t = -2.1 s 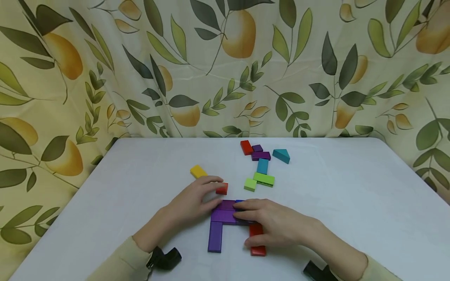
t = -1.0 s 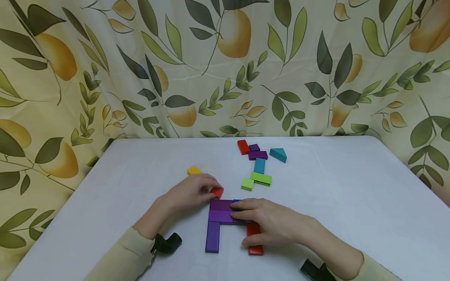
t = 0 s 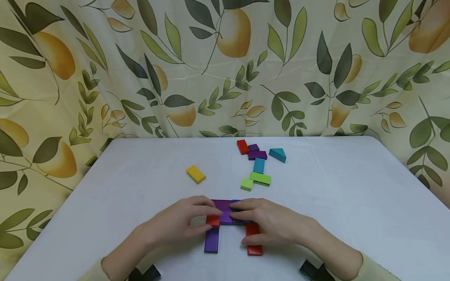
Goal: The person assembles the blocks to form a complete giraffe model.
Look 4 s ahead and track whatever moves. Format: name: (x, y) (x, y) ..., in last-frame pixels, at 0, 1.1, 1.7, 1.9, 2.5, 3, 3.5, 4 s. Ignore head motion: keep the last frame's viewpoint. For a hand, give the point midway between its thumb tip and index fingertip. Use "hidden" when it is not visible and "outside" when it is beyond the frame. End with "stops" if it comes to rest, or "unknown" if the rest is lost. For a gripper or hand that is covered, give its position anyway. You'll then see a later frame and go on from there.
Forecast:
small red square block: (213, 221) (214, 265) (213, 263) stops
left hand: (226, 222) (229, 266) (228, 265) (227, 265) (226, 264) (225, 263) (229, 234) (230, 233)

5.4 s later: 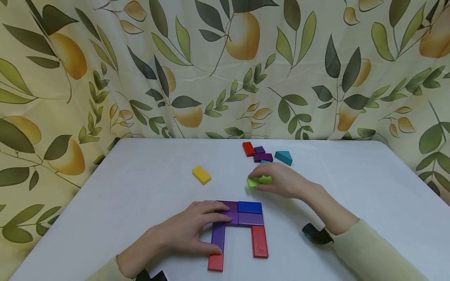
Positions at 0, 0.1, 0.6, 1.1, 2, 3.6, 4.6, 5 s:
small lime green square block: (252, 182) (254, 184) (261, 225) (263, 269) stops
right hand: (260, 185) (261, 188) (265, 229) (262, 271) (263, 274) (263, 273) (262, 221) (266, 187)

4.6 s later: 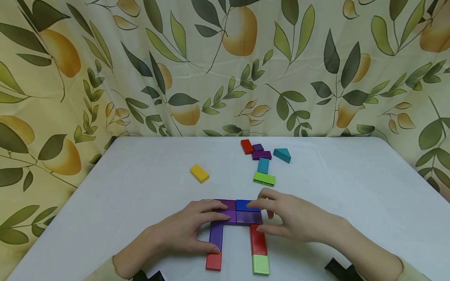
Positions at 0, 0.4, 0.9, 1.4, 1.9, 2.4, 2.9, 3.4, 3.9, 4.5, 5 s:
lime green rectangular block: (264, 179) (264, 179) (264, 178) (265, 183) (267, 185) (272, 186) (273, 195) (270, 203) stops
right hand: (260, 220) (264, 186) (270, 180) (275, 182) (271, 190) (273, 190) (277, 199) (273, 208) stops

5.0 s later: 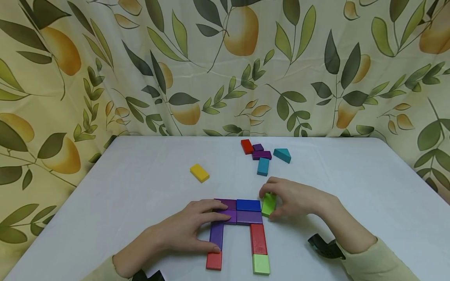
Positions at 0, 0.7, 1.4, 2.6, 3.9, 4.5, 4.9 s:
teal rectangular block: (263, 166) (263, 166) (264, 168) (270, 183) stops
right hand: (272, 210) (272, 182) (270, 171) (273, 185) (271, 164) (270, 161) (270, 160)

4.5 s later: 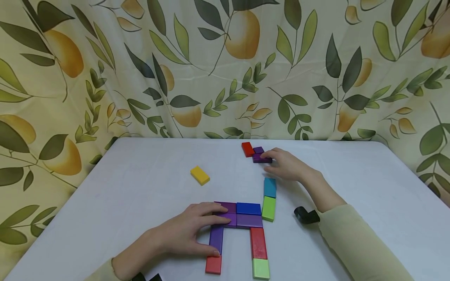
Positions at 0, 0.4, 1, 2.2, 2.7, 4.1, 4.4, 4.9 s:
dark purple rectangular block: (262, 158) (262, 159) (262, 159) (259, 165) (265, 167) (267, 170) stops
right hand: (270, 164) (270, 163) (270, 160) (265, 166) (269, 165) (272, 168) (272, 163) (266, 152)

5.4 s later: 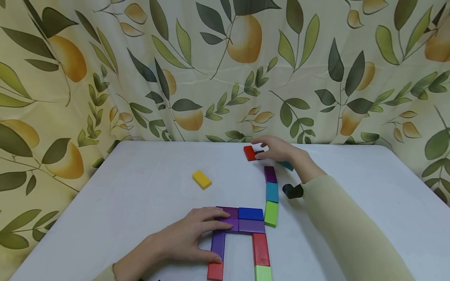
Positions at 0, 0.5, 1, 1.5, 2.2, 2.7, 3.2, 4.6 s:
red rectangular block: (250, 153) (249, 153) (249, 153) (255, 155) (266, 157) stops
small purple square block: (259, 153) hidden hidden hidden hidden (274, 153) stops
right hand: (261, 149) (256, 151) (254, 153) (260, 154) (270, 157) (271, 156) (272, 157) (281, 155)

